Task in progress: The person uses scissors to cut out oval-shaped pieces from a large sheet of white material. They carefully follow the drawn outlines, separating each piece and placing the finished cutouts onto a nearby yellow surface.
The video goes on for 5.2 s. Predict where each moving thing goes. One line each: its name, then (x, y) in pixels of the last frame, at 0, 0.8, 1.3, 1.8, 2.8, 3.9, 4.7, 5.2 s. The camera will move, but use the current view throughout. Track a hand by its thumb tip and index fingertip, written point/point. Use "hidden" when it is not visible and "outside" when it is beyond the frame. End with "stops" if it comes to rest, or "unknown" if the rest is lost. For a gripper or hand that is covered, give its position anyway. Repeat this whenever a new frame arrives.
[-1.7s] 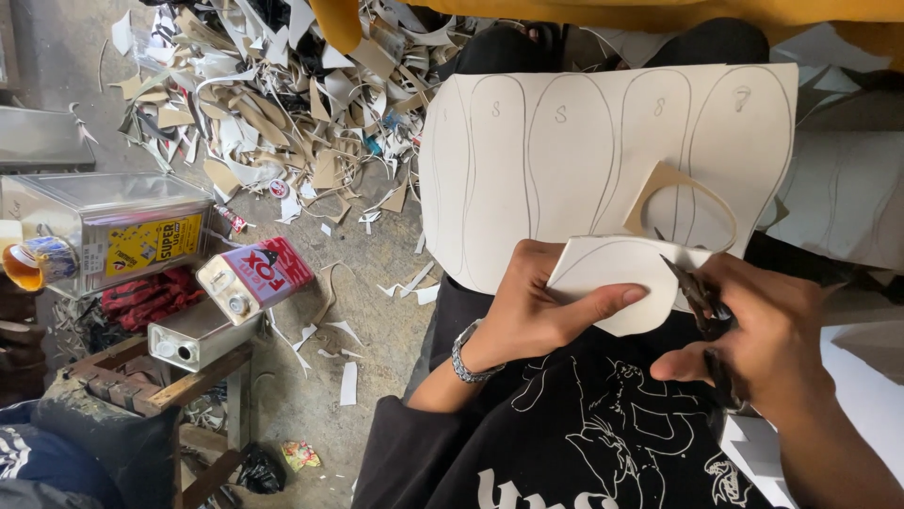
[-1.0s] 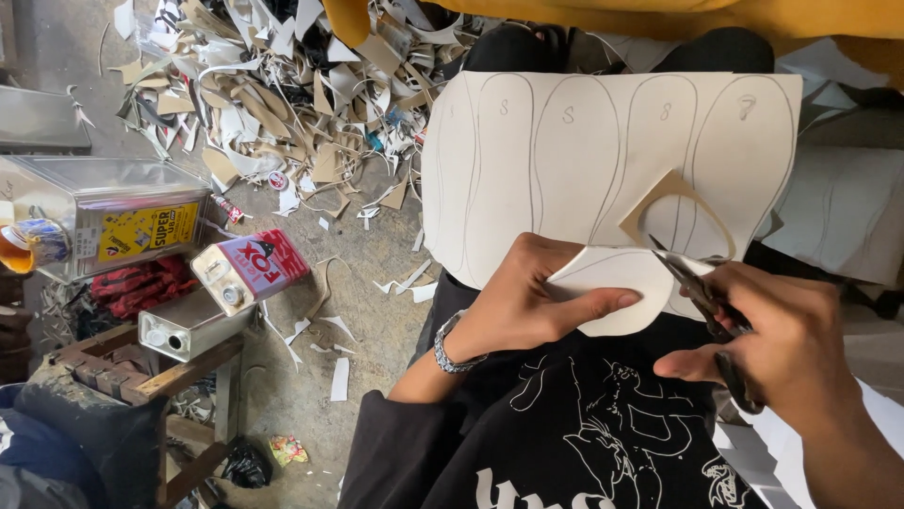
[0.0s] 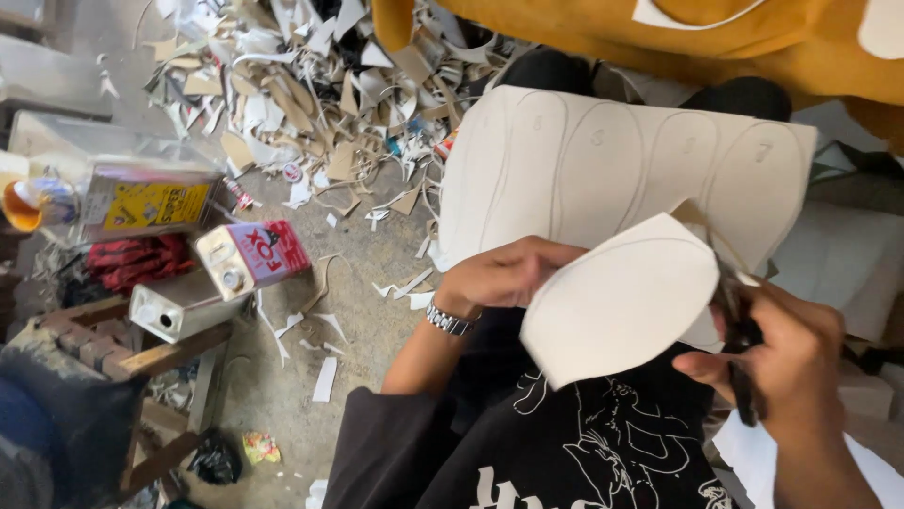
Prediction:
black-handled scissors: (734, 322) (694, 317) (702, 322) (703, 322) (719, 337) (721, 335) (725, 339) (730, 337)
white insole cutout marked 8: (621, 301) (567, 308) (558, 313) (549, 316) (526, 314) (519, 268) (526, 266) (533, 260)
left hand: (549, 272)/(603, 279) (668, 300)/(661, 339) (652, 305)/(644, 342) (651, 307)/(640, 336) (594, 296)/(591, 285) (580, 293)/(617, 302) (581, 296)/(624, 307) (581, 297)/(627, 312)
right hand: (676, 361)/(735, 338) (648, 375)/(680, 322) (655, 381)/(687, 316) (654, 384)/(695, 326) (661, 401)/(703, 320) (671, 373)/(693, 312) (673, 379)/(714, 328) (678, 390)/(747, 355)

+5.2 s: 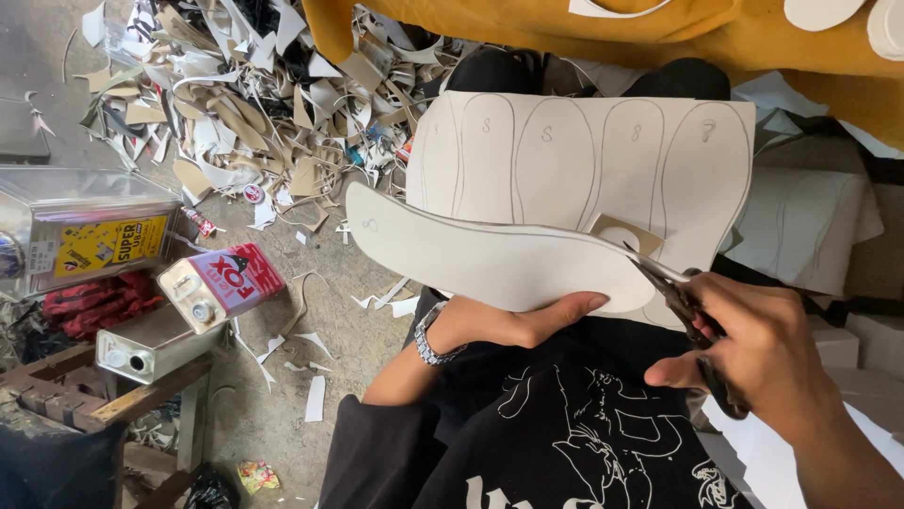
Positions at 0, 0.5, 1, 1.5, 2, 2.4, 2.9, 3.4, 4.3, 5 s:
black-handled scissors: (689, 318) (692, 318) (688, 314) (754, 291) (712, 260) (579, 300) (579, 320) (597, 289) (632, 291) (632, 278)
white insole cutout marked 8: (497, 260) (497, 230) (517, 241) (576, 207) (506, 226) (387, 293) (403, 279) (435, 229) (484, 222) (516, 212)
left hand: (549, 291)/(593, 302) (588, 287)/(582, 290) (565, 271)/(588, 272) (625, 288)/(641, 244) (551, 278)/(563, 287) (439, 321)/(453, 331) (459, 302)/(454, 302) (498, 254)/(493, 278) (551, 265)/(543, 278) (576, 268)/(576, 251)
right hand: (646, 377)/(708, 333) (641, 367)/(697, 317) (637, 365)/(714, 330) (708, 326)/(738, 297) (676, 298)/(700, 258) (554, 350)/(592, 310) (546, 363)/(585, 320) (561, 342)/(604, 292) (589, 339)/(633, 288) (589, 329)/(636, 280)

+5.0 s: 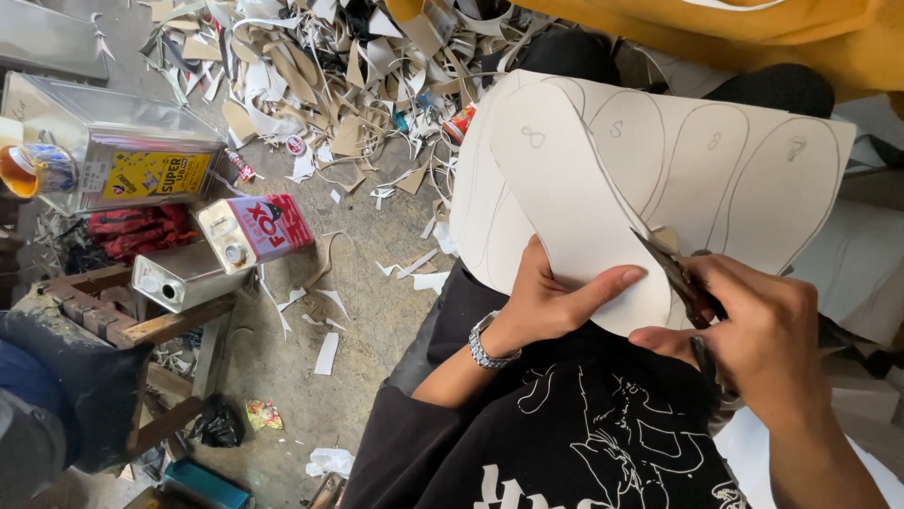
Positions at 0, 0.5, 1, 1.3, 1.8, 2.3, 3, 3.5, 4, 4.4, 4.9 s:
black-handled scissors: (689, 294) (691, 302) (696, 299) (698, 299) (699, 296) (703, 291) (716, 299) (721, 299) (715, 284) (730, 282) (811, 336)
white insole cutout marked 8: (579, 206) (592, 210) (599, 214) (605, 216) (614, 218) (627, 228) (655, 235) (669, 247) (664, 244) (679, 244) (804, 282)
left hand: (634, 274)/(636, 256) (610, 225)/(564, 265) (619, 229)/(571, 268) (625, 230)/(574, 271) (638, 237)/(580, 274) (652, 248)/(587, 278) (639, 246)/(638, 235) (664, 216)/(621, 259) (668, 215)/(627, 260) (686, 226)/(667, 259) (826, 267)/(774, 299)
right hand: (633, 339)/(690, 296) (636, 334)/(689, 298) (637, 334)/(698, 302) (637, 332)/(703, 311) (636, 326)/(695, 295) (635, 321)/(690, 280) (656, 331)/(711, 296) (647, 324)/(718, 293) (643, 312)/(720, 277) (656, 310)/(727, 267) (741, 340)/(807, 325)

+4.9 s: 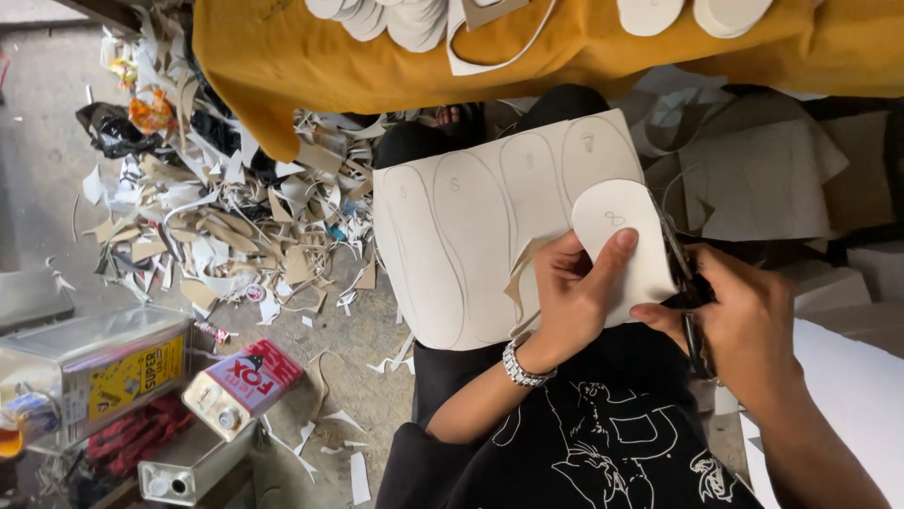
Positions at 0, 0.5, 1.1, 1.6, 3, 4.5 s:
black-handled scissors: (684, 283) (730, 300) (717, 338) (738, 295) (682, 235) (729, 276)
white insole cutout marked 8: (624, 252) (692, 296) (608, 315) (632, 324) outside (660, 4)
tan and white looped offcut strip: (520, 280) (520, 280) (520, 280) (520, 280) (520, 280) (829, 122)
left hand: (629, 235)/(615, 274) (694, 267)/(673, 303) (555, 256)/(561, 244) (565, 365)/(568, 348) outside (800, 195)/(792, 133)
right hand: (632, 312)/(682, 273) (672, 328)/(726, 302) (674, 356)/(662, 381) (699, 303)/(694, 299) (686, 219)/(648, 218) (710, 216)/(679, 224)

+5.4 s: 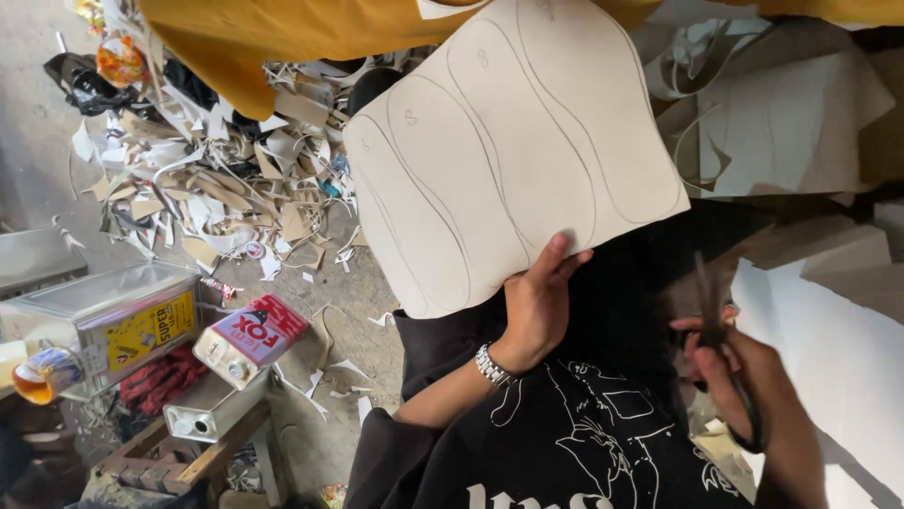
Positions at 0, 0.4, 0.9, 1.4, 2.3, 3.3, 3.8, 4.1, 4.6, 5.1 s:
black-handled scissors: (715, 339) (663, 311) (663, 296) (660, 295) (657, 270) (720, 346) (669, 304) (663, 307) (650, 285) (656, 278)
large white sheet with drawn insole outlines: (508, 163) (528, 153) (525, 148) (532, 162) (538, 156) (508, 158) (496, 162) (497, 157) (521, 164) (532, 175)
left hand: (562, 253)/(566, 240) (594, 238)/(590, 259) (613, 238)/(619, 262) (617, 253)/(621, 274) (621, 250)/(616, 282) (611, 249)/(617, 291) (607, 252)/(610, 291) (599, 248)/(590, 288) (634, 261)/(634, 290) (625, 269)/(614, 308)
right hand: (695, 350)/(676, 333) (639, 318)/(630, 315) (634, 301)/(643, 310) (639, 306)/(634, 308) (634, 273)/(618, 286) (711, 357)/(679, 341) (688, 302)/(637, 326) (688, 317)/(631, 335) (661, 278)/(616, 303) (656, 255)/(618, 295)

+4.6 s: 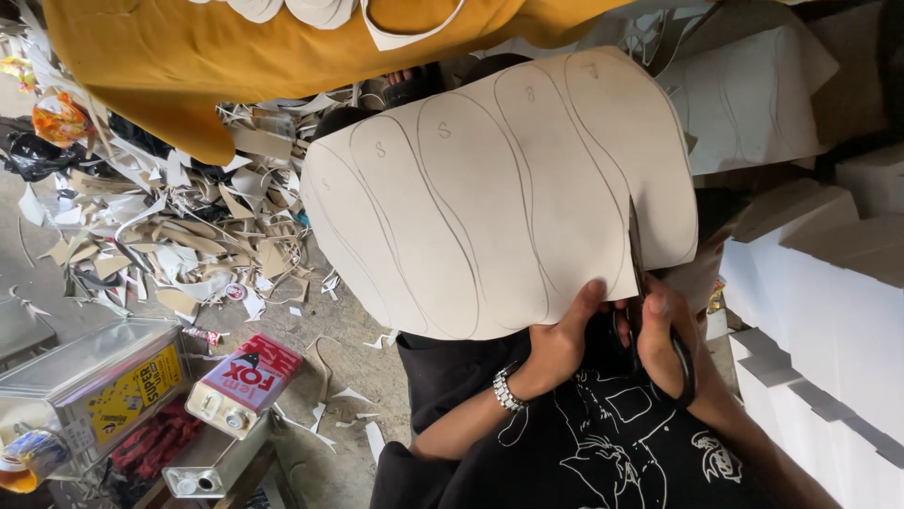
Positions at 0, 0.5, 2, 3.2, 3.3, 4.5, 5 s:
black-handled scissors: (643, 290) (648, 284) (662, 264) (654, 276) (654, 276) (659, 271) (655, 253)
large white sheet with drawn insole outlines: (501, 198) (510, 200) (519, 214) (521, 222) (516, 222) (521, 229) (522, 229)
left hand: (626, 274)/(630, 302) (616, 279)/(611, 317) (602, 299)/(594, 346) (604, 320)/(617, 363) (600, 321)/(614, 365) (602, 329)/(612, 372) (606, 349)/(611, 380)
right hand: (654, 285)/(612, 309) (646, 263)/(613, 303) (640, 279)/(658, 285) (639, 292)/(644, 306) (635, 294)/(634, 302) (636, 267)/(654, 291) (639, 238)/(623, 261)

